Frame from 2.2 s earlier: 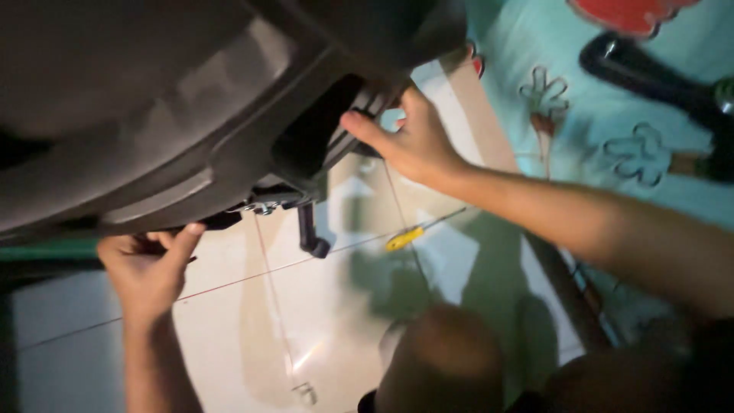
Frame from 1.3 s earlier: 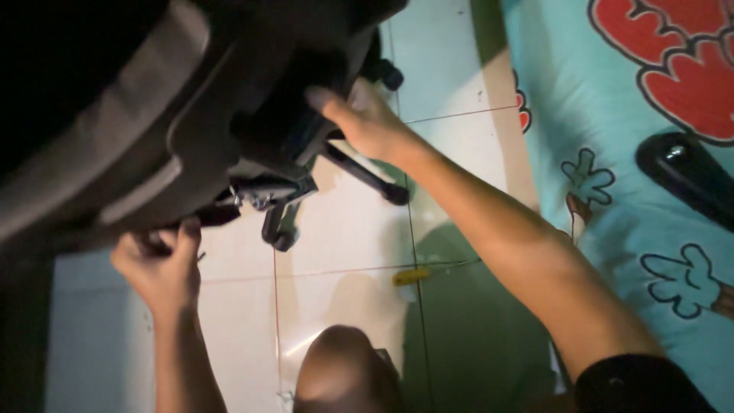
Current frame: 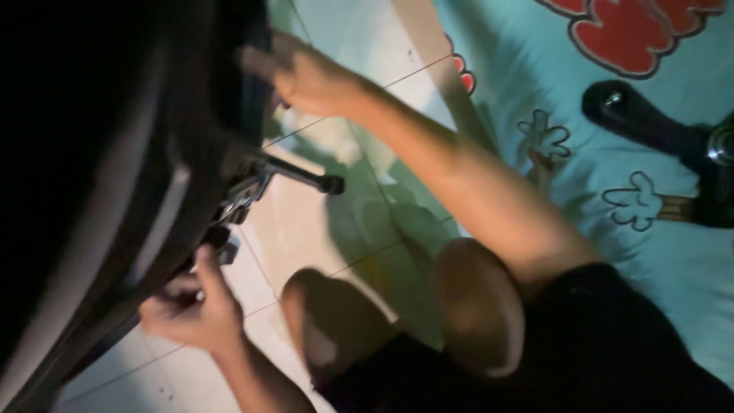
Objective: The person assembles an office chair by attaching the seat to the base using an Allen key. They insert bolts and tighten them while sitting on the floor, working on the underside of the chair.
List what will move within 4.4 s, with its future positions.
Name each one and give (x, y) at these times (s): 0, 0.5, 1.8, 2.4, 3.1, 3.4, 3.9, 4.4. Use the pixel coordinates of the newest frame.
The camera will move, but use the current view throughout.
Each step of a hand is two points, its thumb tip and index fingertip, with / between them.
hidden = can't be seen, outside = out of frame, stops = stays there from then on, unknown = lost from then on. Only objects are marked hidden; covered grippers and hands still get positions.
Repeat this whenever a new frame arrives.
black office chair: (132, 161) outside hidden hidden hidden hidden hidden outside
silver Allen key: hidden hidden (15, 228) (239, 152) (239, 172) (235, 188) (236, 176) (247, 177)
left hand: (203, 252)/(176, 255) (202, 267)/(174, 278) (61, 231)/(84, 197) (254, 181)/(276, 157) (176, 154)/(190, 133) (163, 164)/(169, 147) (114, 195)/(48, 213) (94, 168)/(19, 171)
right hand: (245, 57)/(241, 60) (249, 68)/(251, 77) (222, 170)/(224, 153) (317, 191)/(292, 179) (272, 200)/(255, 185) (269, 215)/(252, 193) (261, 203)/(243, 182) (240, 187)/(244, 179)

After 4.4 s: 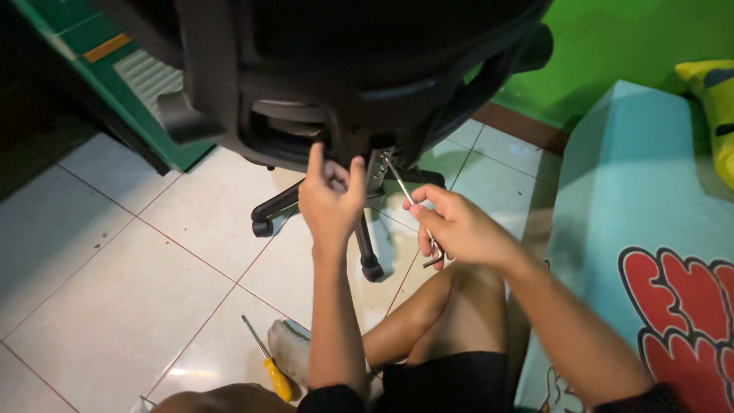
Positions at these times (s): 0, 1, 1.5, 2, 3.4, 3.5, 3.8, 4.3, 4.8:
black office chair: (356, 80) (325, 90) stops
silver Allen key: (414, 209) (420, 193) (428, 204) (419, 212) (423, 214) (423, 212) (425, 208) (423, 206) (414, 218)
left hand: (359, 160)/(324, 143) (393, 175)/(390, 178) (409, 175)/(421, 181) (405, 175)/(413, 183) (407, 172)/(417, 182) (406, 172)/(413, 185) (407, 170)/(411, 185) (407, 168)/(410, 185) (398, 167)/(405, 176)
right hand: (413, 209)/(406, 211) (433, 194)/(416, 208) (428, 245)/(442, 225) (427, 232)/(433, 256) (430, 244)/(435, 277) (430, 239)/(427, 275) (423, 256)/(450, 245) (420, 266)/(453, 240) (429, 244)/(429, 264)

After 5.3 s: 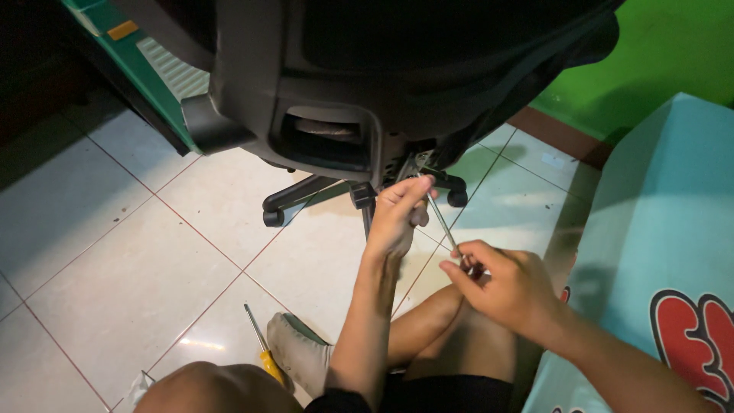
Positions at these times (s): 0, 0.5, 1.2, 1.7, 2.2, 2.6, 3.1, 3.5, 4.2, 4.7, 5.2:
left hand: (425, 185)/(435, 191) (427, 202)/(443, 198) (427, 193)/(437, 196) (422, 197)/(437, 193) (421, 195)/(436, 201) (428, 192)/(433, 202) (425, 194)/(435, 197) (421, 196)/(434, 199) (425, 191)/(433, 197) (421, 194)/(430, 196) (419, 196)/(429, 197)
right hand: (445, 271)/(460, 260) (448, 276)/(460, 275) (445, 262)/(451, 268) (448, 239)/(437, 257) (443, 240)/(433, 254) (439, 246)/(435, 255) (442, 249)/(436, 252) (441, 245)/(427, 251) stops

